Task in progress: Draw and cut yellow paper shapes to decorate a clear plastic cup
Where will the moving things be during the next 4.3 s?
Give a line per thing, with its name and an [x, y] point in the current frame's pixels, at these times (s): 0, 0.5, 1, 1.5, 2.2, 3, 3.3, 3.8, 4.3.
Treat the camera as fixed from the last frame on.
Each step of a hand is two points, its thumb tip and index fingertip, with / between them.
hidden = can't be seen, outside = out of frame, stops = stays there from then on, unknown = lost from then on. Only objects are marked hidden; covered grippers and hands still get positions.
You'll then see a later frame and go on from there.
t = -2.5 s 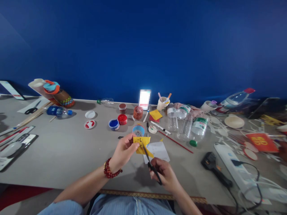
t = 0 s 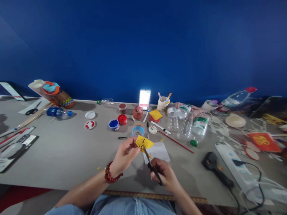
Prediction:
left hand: [140, 147]/[143, 144] [142, 148]/[144, 146] [142, 147]/[143, 146] [142, 147]/[139, 149] [141, 147]/[137, 149] [138, 144]/[139, 145] [139, 147]/[140, 148] [141, 149]/[140, 151] [142, 149]/[141, 151]
right hand: [149, 172]/[154, 172] [151, 172]/[155, 172] [152, 172]/[155, 172] [151, 172]/[154, 172] [151, 172]/[155, 172] [156, 176]/[154, 175] [156, 175]/[154, 175] [153, 173]/[154, 174] [153, 172]/[154, 173]

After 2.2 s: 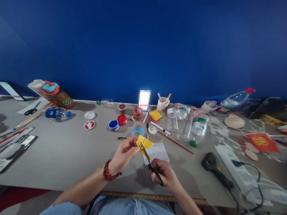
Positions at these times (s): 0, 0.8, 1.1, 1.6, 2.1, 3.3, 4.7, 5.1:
yellow paper with drawn faces: [143, 144] [143, 142] [144, 146] [146, 148] [146, 149] [144, 151] stops
right hand: [150, 173]/[155, 173] [155, 177]/[153, 176] [156, 176]/[154, 176] [153, 174]/[154, 175] stops

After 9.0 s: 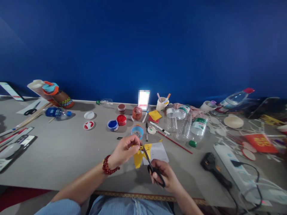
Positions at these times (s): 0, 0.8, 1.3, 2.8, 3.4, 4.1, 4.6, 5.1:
yellow paper with drawn faces: [141, 153] [141, 152] [141, 152] [140, 154] [131, 152] stops
small yellow paper cutout: hidden hidden hidden hidden [126, 149] [127, 135] stops
left hand: [140, 147]/[138, 148] [139, 147]/[137, 149] [140, 147]/[137, 148] [140, 147]/[139, 147] [129, 149]/[130, 151] [127, 133]/[127, 135] [124, 133]/[126, 135] [133, 153]/[131, 144]
right hand: [153, 174]/[154, 174] [152, 174]/[153, 173] [152, 173]/[153, 173] [150, 172]/[154, 173] [150, 168]/[153, 171] [151, 170]/[153, 172] stops

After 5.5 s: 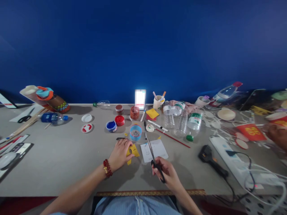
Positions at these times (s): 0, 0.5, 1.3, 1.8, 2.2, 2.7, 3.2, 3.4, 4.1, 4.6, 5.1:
black-handled scissors: [155, 162] [156, 161] [158, 151] [155, 164] [152, 165] stops
yellow paper with drawn faces: [132, 152] [134, 161] [145, 160] [139, 150] stops
left hand: [133, 154]/[133, 147] [136, 158]/[133, 157] [144, 156]/[141, 158] [138, 147]/[135, 149] [141, 146]/[138, 149] stops
right hand: [153, 167]/[155, 169] [152, 166]/[155, 165] [148, 157]/[153, 153] [158, 174]/[155, 170] [152, 174]/[151, 170] [150, 172]/[152, 170] [149, 172]/[153, 171] [149, 171]/[153, 171] [148, 171]/[154, 172] stops

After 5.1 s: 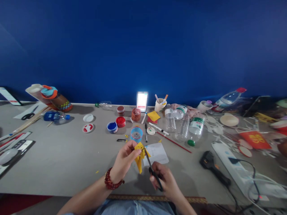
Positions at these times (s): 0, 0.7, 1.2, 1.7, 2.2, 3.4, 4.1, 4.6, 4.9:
left hand: [142, 149]/[137, 152] [143, 151]/[139, 154] [142, 150]/[137, 152] [141, 149]/[137, 152] [141, 148]/[136, 151] [140, 150]/[137, 153] [139, 156]/[134, 157] stops
right hand: [149, 175]/[156, 177] [150, 176]/[155, 177] [149, 176]/[155, 176] [149, 177]/[155, 177] [149, 177]/[157, 176] [151, 181]/[156, 178] [153, 183]/[155, 179] stops

